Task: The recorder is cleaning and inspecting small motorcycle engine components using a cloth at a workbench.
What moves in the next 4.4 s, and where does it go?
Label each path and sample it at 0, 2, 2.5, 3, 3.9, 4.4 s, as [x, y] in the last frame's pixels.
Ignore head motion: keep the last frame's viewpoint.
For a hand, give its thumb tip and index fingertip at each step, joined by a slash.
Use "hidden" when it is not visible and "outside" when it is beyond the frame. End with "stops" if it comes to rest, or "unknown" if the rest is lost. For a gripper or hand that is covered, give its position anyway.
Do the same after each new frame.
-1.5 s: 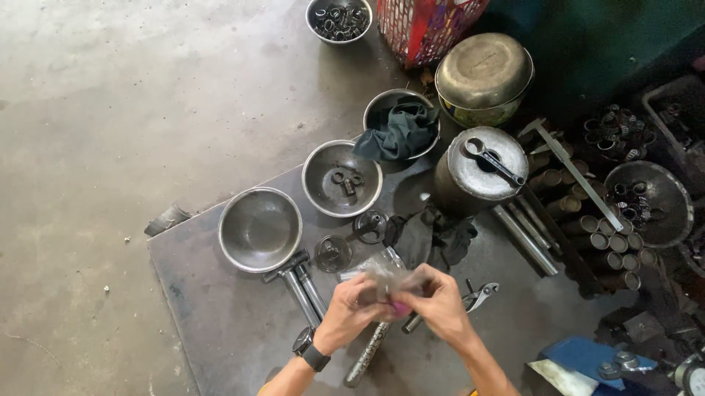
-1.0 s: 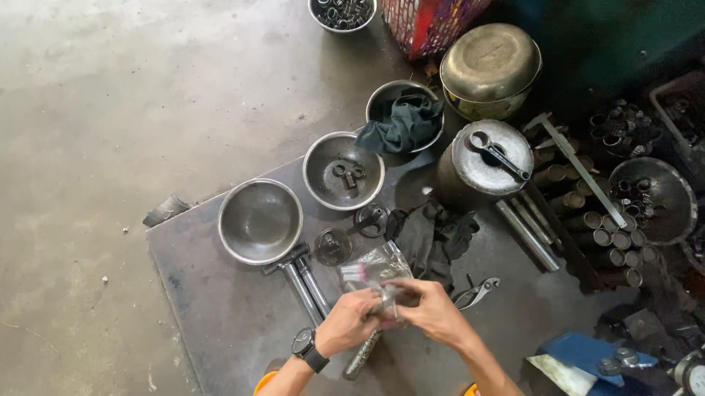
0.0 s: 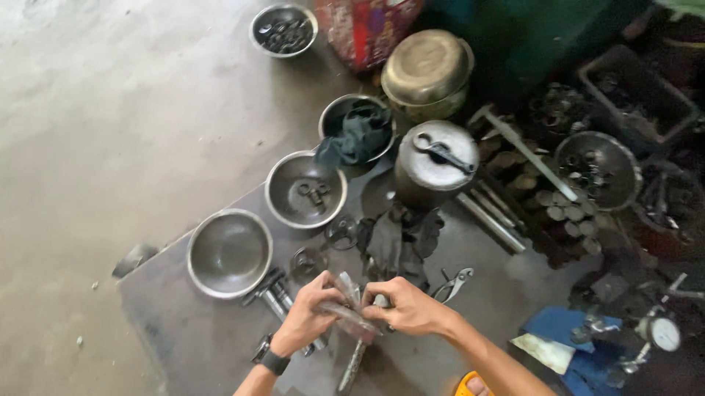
right hand: [366, 316]/[369, 306] [613, 62]/[620, 45] [592, 68]/[585, 70] [365, 223]/[365, 208] [333, 279]/[318, 260] [337, 280]/[326, 278]

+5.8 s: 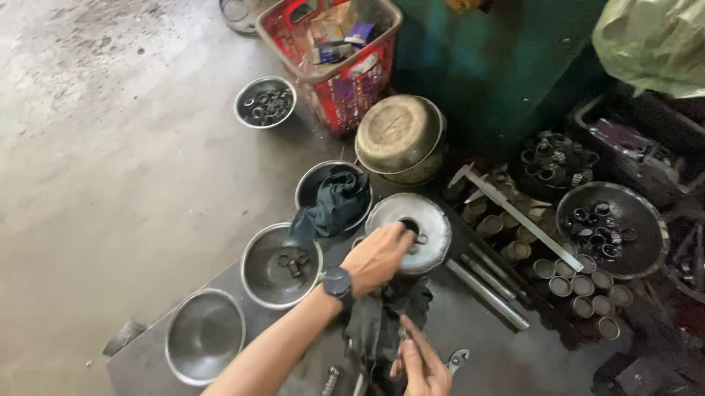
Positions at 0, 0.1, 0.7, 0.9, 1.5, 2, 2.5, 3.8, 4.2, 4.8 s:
slim shiny piston pin: [403, 332] [401, 332] [290, 366] [279, 371] [289, 368] [292, 368] [292, 363] [254, 273] stops
steel connecting rod: [412, 238] [395, 240] outside outside outside outside outside [402, 251] [422, 220] [440, 231]
empty steel bowl: [205, 337] [205, 337] [205, 337] [205, 337] [205, 337] [205, 337] [205, 337] [205, 337] [205, 337] [193, 325]
left hand: [403, 256]/[409, 244] [392, 263]/[399, 249] [233, 389]/[266, 377] outside/[258, 390] [245, 395]/[274, 389] outside/[279, 387] [248, 394]/[275, 386] [293, 387]/[290, 360] [180, 379]/[158, 384] [181, 362]/[191, 368]
right hand: [405, 342]/[405, 326] [406, 340]/[406, 322] outside/[273, 385] outside/[260, 393] outside/[264, 377] outside/[280, 381] outside/[264, 379] [386, 271]/[388, 259] [409, 238]/[416, 230] [325, 259]/[337, 261]

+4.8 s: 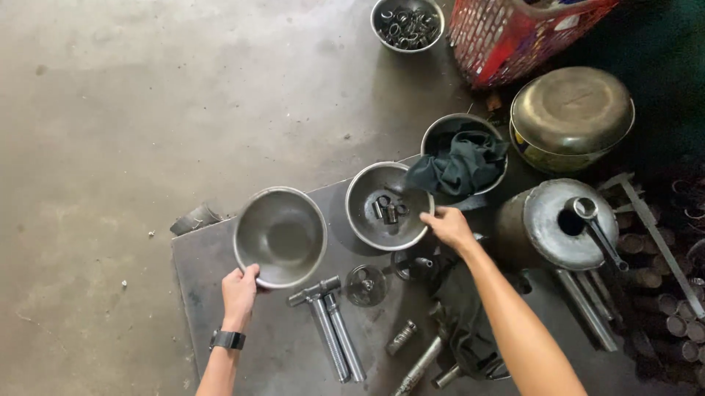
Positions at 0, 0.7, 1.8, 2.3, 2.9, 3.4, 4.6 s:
steel bowl with a few small parts: [390, 206] [365, 190] [379, 199] stops
thick steel crank pin: [391, 215] [391, 215] [406, 280] [431, 340] [433, 331] [404, 311] [448, 355]
dark grey cloth: [468, 319] [468, 319] [468, 319] [468, 319] [468, 319] [482, 298] [485, 323]
left hand: [256, 268]/[263, 276] [255, 258]/[256, 268] [411, 299]/[406, 264] [445, 369]/[435, 359] [434, 363]/[438, 332] [399, 326]/[399, 308] [452, 372]/[458, 346]
right hand: [422, 216]/[428, 222] [407, 208]/[414, 209] [450, 323]/[444, 311] [452, 351]/[445, 327] [448, 343]/[448, 323] [470, 332]/[479, 340] [457, 335]/[445, 331]

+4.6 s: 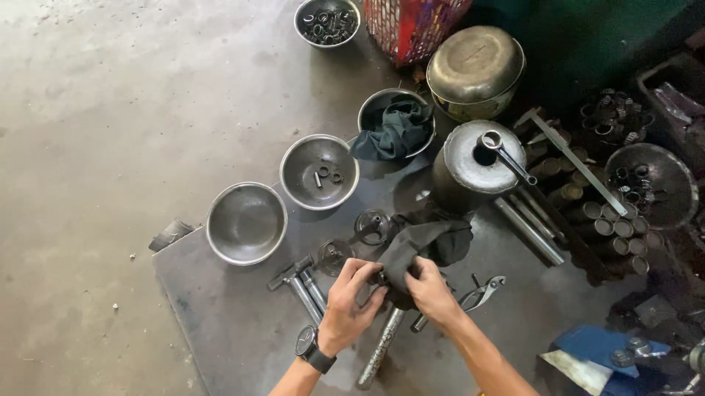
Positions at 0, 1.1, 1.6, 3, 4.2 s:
thick steel crank pin: [380, 277] [398, 284] [383, 271] [372, 277] [373, 273]
dark grey cloth: [423, 253] [427, 252] [422, 257] [416, 270] [410, 253]
left hand: [382, 288]/[380, 263] [386, 301]/[395, 272] [373, 271]/[379, 275] [371, 295]/[369, 268] [368, 272]/[375, 275]
right hand: [400, 269]/[392, 269] [411, 273]/[403, 270] [404, 283]/[403, 271] [415, 265]/[404, 258] [392, 286]/[391, 274]

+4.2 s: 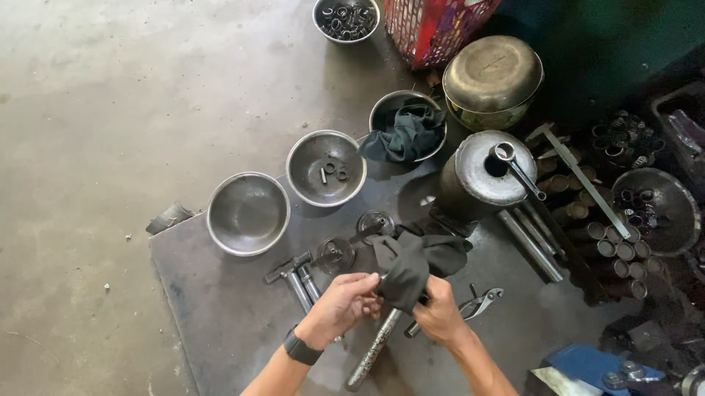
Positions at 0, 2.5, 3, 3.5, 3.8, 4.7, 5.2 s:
thick steel crank pin: [378, 279] hidden hidden [424, 232] [396, 231] [419, 248] [423, 251]
dark grey cloth: [414, 262] hidden [446, 285] stops
micrometer: hidden hidden hidden outside [466, 205] [438, 207] [439, 211]
right hand: [396, 295]/[396, 283] outside outside outside [495, 197]/[462, 173] [466, 189]/[424, 176] [463, 190]/[425, 183]

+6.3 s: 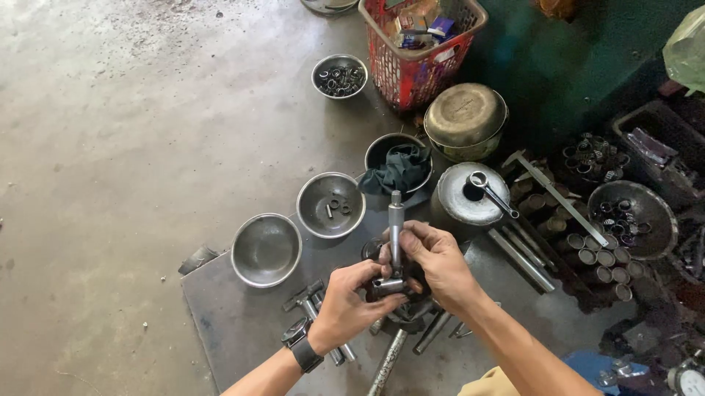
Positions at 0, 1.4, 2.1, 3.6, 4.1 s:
micrometer: [397, 250] [397, 249] [393, 247] [495, 229] outside
left hand: [402, 299]/[386, 276] [402, 300]/[385, 279] [398, 295]/[382, 277] [406, 255]/[410, 247] [608, 375]/[621, 343]
right hand: [407, 232]/[388, 233] [409, 228]/[385, 232] [418, 218]/[390, 218] [509, 240]/[509, 234] outside

